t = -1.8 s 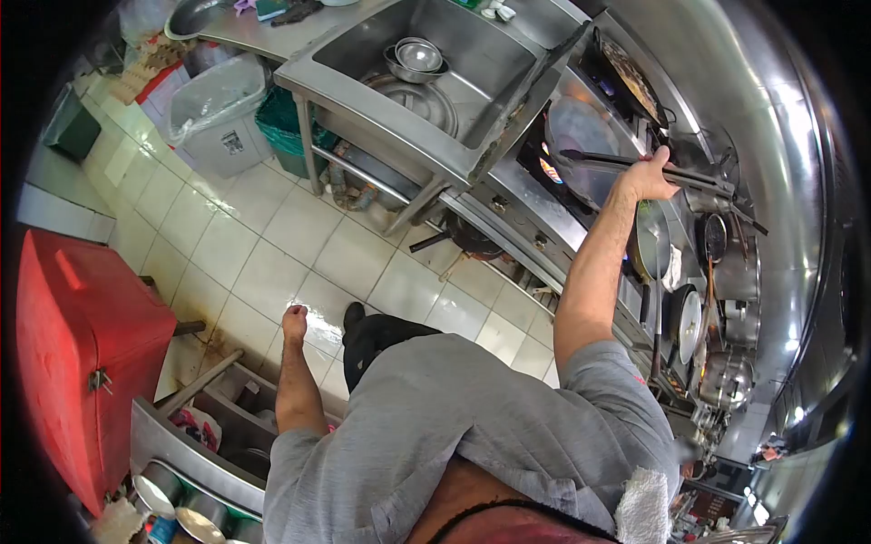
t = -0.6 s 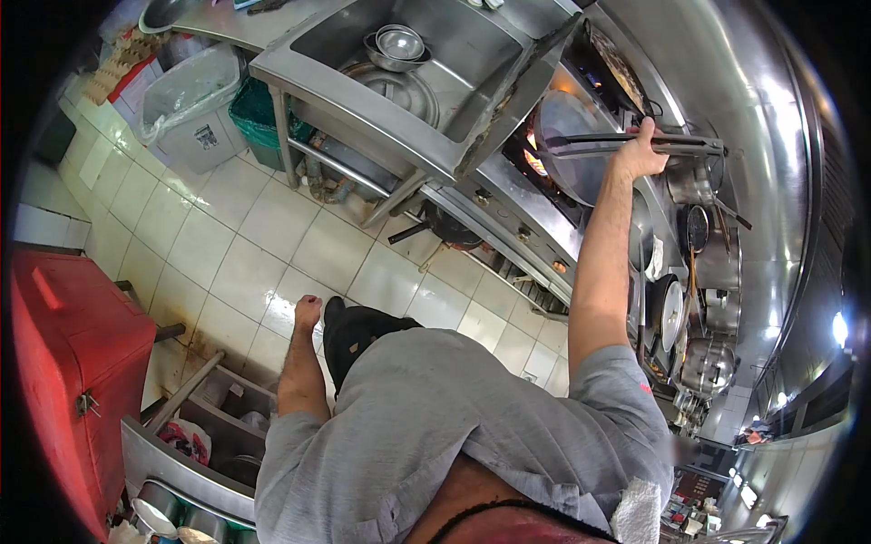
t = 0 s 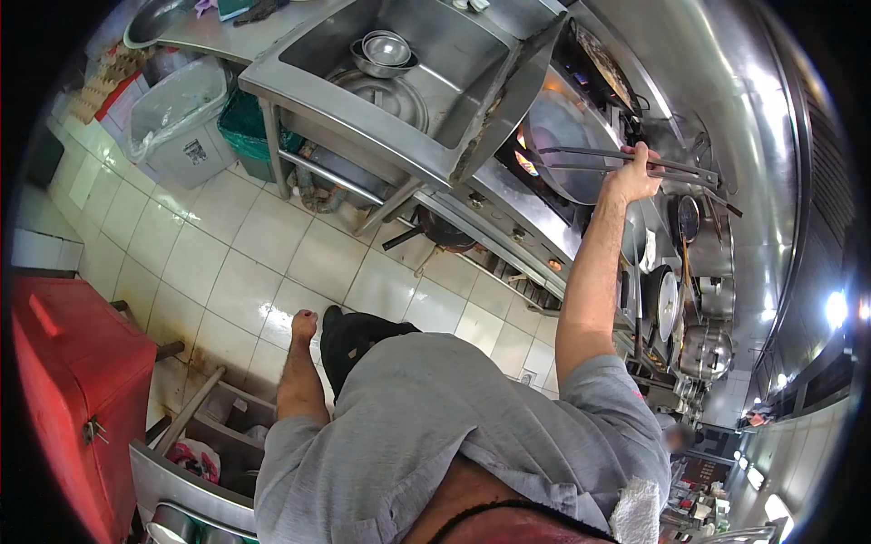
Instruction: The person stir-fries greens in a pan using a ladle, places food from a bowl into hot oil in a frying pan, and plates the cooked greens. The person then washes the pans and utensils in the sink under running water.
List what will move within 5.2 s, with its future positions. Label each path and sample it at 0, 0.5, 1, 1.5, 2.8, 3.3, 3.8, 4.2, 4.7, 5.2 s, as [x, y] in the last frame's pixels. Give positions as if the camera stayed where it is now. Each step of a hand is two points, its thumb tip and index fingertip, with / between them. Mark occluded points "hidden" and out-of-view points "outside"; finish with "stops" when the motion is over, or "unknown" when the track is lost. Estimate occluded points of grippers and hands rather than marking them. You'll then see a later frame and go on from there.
long metal tongs: [629, 162] [679, 210] [677, 378] [621, 471] [635, 503] hidden hidden hidden hidden hidden
long steel ladle with dark handle: [635, 287] [635, 287] [635, 287] [635, 287] [635, 287] [635, 287] [635, 287] [646, 307] [647, 279] [648, 297]
black frying pan with black handle: [634, 234] [634, 234] [634, 234] [634, 234] [634, 234] [634, 234] [634, 234] [629, 229] [623, 217] [623, 217]
stir-fried greens: hidden hidden hidden [621, 222] [621, 222] [621, 222] [621, 222] [621, 222] [618, 221] [638, 220]
left hand: [316, 313]/[312, 312] [319, 312]/[315, 313] [333, 293]/[328, 291] [429, 336]/[423, 332] [516, 371]/[512, 367] [533, 373]/[526, 371] [589, 342]/[579, 336] [630, 297]/[625, 302] [619, 287]/[614, 296] [514, 243]/[506, 245]
right hand: [642, 143]/[646, 151] [711, 206]/[701, 196] [689, 384]/[689, 362] [633, 471]/[633, 469] [649, 511]/[645, 510] [636, 502]/[631, 508] [646, 367]/[665, 352] [649, 368]/[654, 347] [643, 338]/[652, 319] [653, 366]/[656, 345]

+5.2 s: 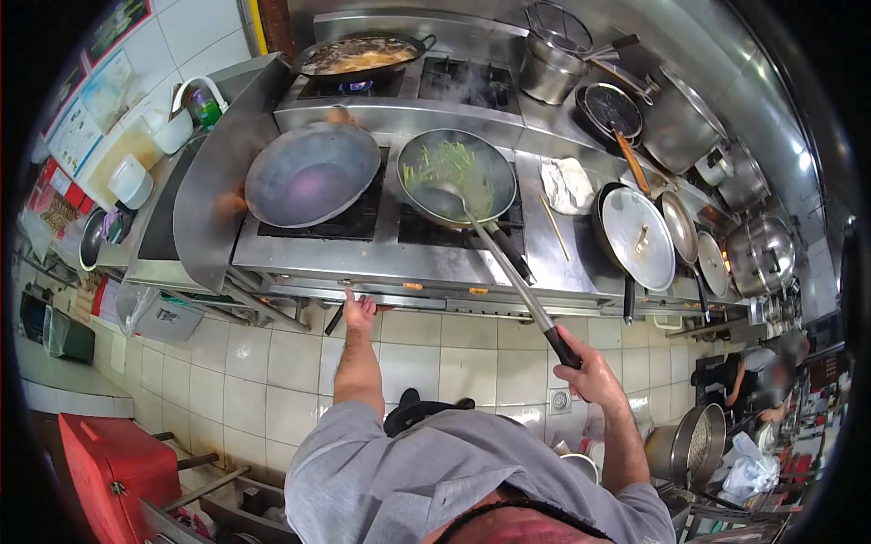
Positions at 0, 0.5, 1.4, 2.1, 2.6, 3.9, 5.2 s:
long steel ladle with dark handle: [501, 261] [495, 229] [505, 219] [527, 225] [530, 237] [500, 248] [533, 226]
black frying pan with black handle: [457, 178] [457, 178] [457, 178] [461, 173] [481, 205] [471, 185] [495, 180]
stir-fried greens: [446, 167] [443, 182] [448, 182] [448, 185] [466, 213] [460, 192] [456, 186]
left hand: [346, 288]/[355, 292] [351, 278]/[345, 282] [353, 280]/[351, 284] [526, 239]/[537, 246] [521, 292]/[519, 304] [491, 285]/[489, 292] [458, 207]/[456, 195]
right hand: [560, 371]/[561, 329] [521, 339]/[532, 301] [541, 329]/[547, 292] [571, 315]/[570, 278] [574, 335]/[575, 297] [537, 346]/[544, 312] [576, 313]/[575, 283]

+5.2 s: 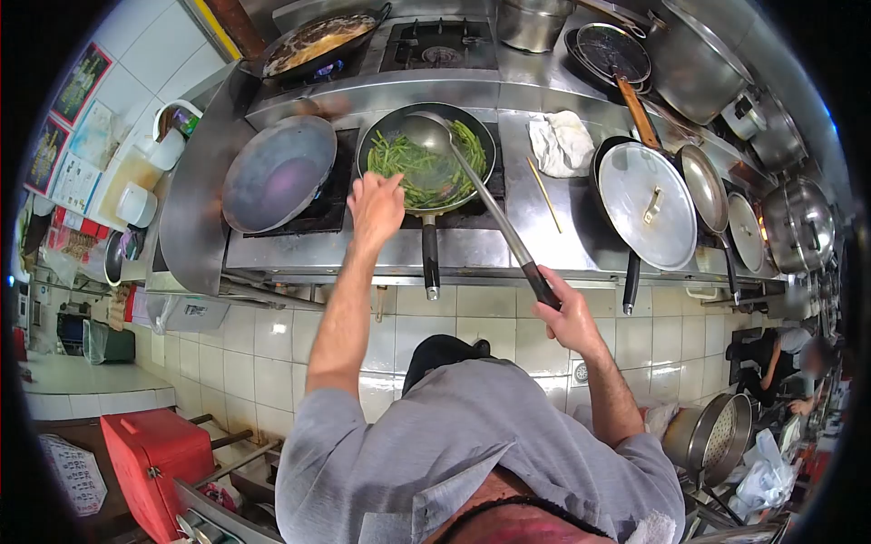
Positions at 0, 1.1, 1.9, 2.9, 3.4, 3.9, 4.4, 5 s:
long steel ladle with dark handle: [490, 204] [494, 209] [462, 264] [489, 258] [438, 239] [442, 256] [442, 253] [470, 239]
stir-fried greens: [419, 162] [414, 177] [394, 192] [403, 200] [400, 196] [415, 178] [419, 179] [405, 188]
left hand: [400, 193]/[399, 179] [421, 294]/[415, 241] [450, 276]/[443, 282] [460, 272]/[456, 282] [460, 270]/[456, 280] [451, 265]/[445, 270] stops
right hand: [539, 311]/[542, 272] [532, 303]/[534, 265] [502, 377]/[510, 337] [523, 364]/[533, 325] [490, 366]/[499, 325] [498, 360]/[503, 318] [495, 353]/[501, 313] [517, 358]/[525, 317]

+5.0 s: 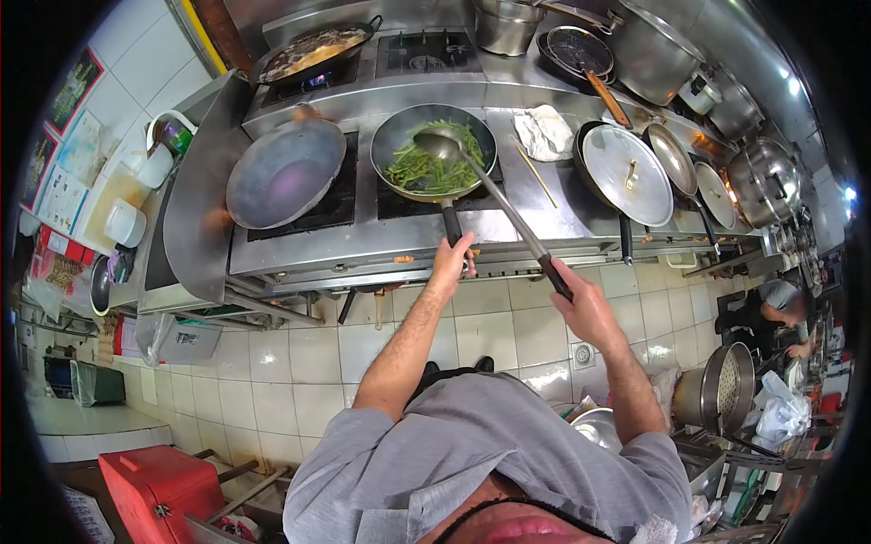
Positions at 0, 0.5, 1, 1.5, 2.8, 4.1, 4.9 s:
long steel ladle with dark handle: [499, 199] [481, 209] [495, 201] [486, 208] [556, 218] [519, 183] [514, 189]
black frying pan with black handle: [433, 152] [432, 151] [434, 149] [444, 168] [451, 163] [438, 149] [436, 135]
stir-fried greens: [433, 163] [434, 167] [426, 169] [447, 172] [455, 161] [434, 114] [430, 144]
left hand: [472, 235]/[465, 242] [470, 232]/[466, 237] [467, 232]/[462, 235] [488, 248]/[484, 259] [482, 247]/[472, 252] [470, 250]/[457, 249] [468, 213]/[459, 216]
right hand: [555, 298]/[555, 260] [552, 297]/[544, 259] [543, 307]/[547, 268] [550, 304]/[545, 266] [650, 292]/[640, 252] [597, 282]/[597, 246] [598, 269]/[593, 234]

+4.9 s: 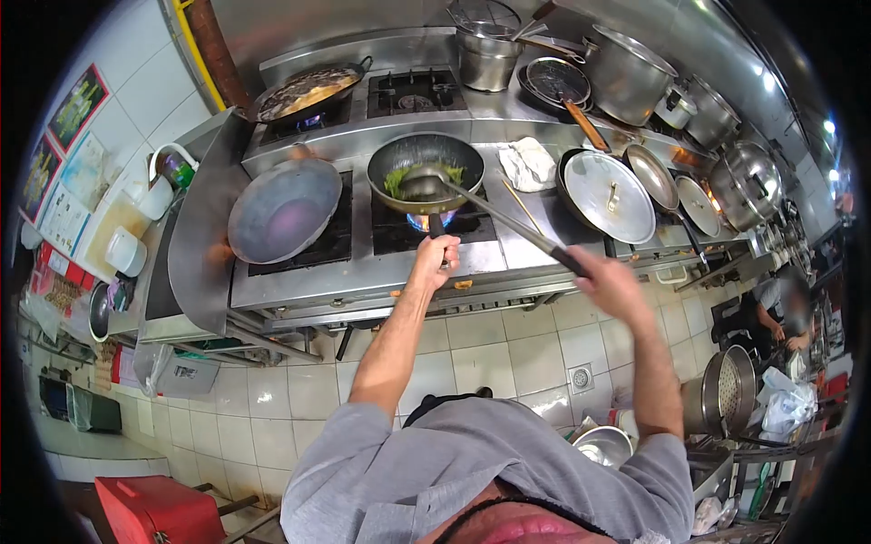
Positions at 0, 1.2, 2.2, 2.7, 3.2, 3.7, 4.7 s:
long steel ladle with dark handle: [499, 219] [490, 216] [482, 257] [454, 241] [477, 241] [482, 236] [475, 217]
black frying pan with black handle: [426, 173] [427, 178] [429, 195] stops
stir-fried greens: [421, 181] [422, 144] [419, 204] [417, 201] [425, 198] [415, 209] [409, 195]
left hand: [458, 245]/[450, 248] [463, 279]/[450, 278] [445, 271]/[443, 275] [446, 272]/[443, 275] [441, 273]/[442, 271] [416, 299]/[425, 298] [370, 374]/[364, 373]
right hand: [582, 286]/[575, 254] [567, 302]/[563, 271] [541, 348]/[536, 305] [502, 338]/[503, 296] [531, 325]/[528, 285] [536, 326]/[533, 288] [497, 323]/[506, 286]

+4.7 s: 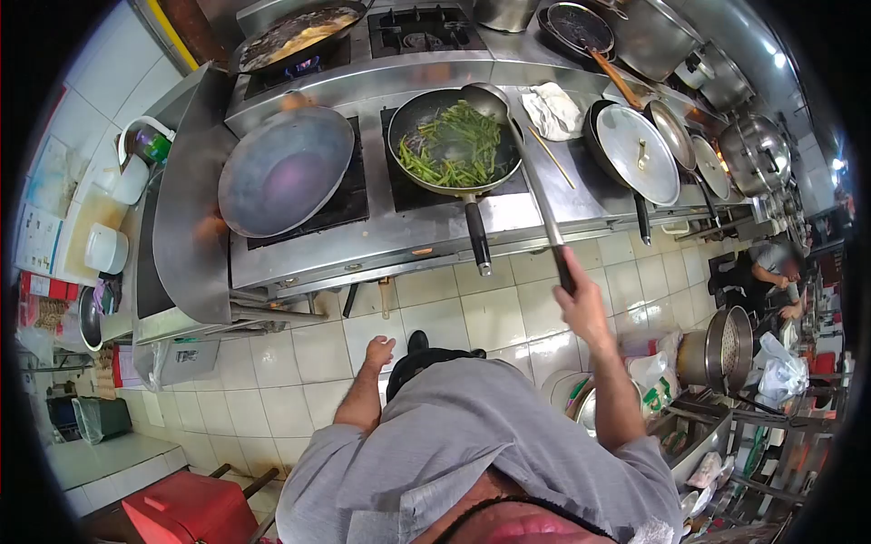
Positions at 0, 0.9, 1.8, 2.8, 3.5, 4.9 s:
long steel ladle with dark handle: [531, 177] [497, 202] [535, 210] [565, 212] [585, 239] [516, 209]
black frying pan with black handle: [455, 141] [455, 141] [464, 146] [475, 141] [464, 148] [465, 142]
stir-fried greens: [452, 148] [443, 147] [466, 162] [484, 110] [474, 155] [454, 157]
left hand: [393, 338]/[385, 336] [454, 252]/[478, 264] [489, 251]/[480, 260] [506, 265]/[496, 263] [498, 251]/[486, 252] [414, 247]/[428, 248]
right hand: [557, 295]/[564, 254] [558, 310]/[558, 268] [598, 324]/[601, 282] [629, 317]/[631, 279] [669, 326]/[665, 290] [529, 334]/[542, 292]

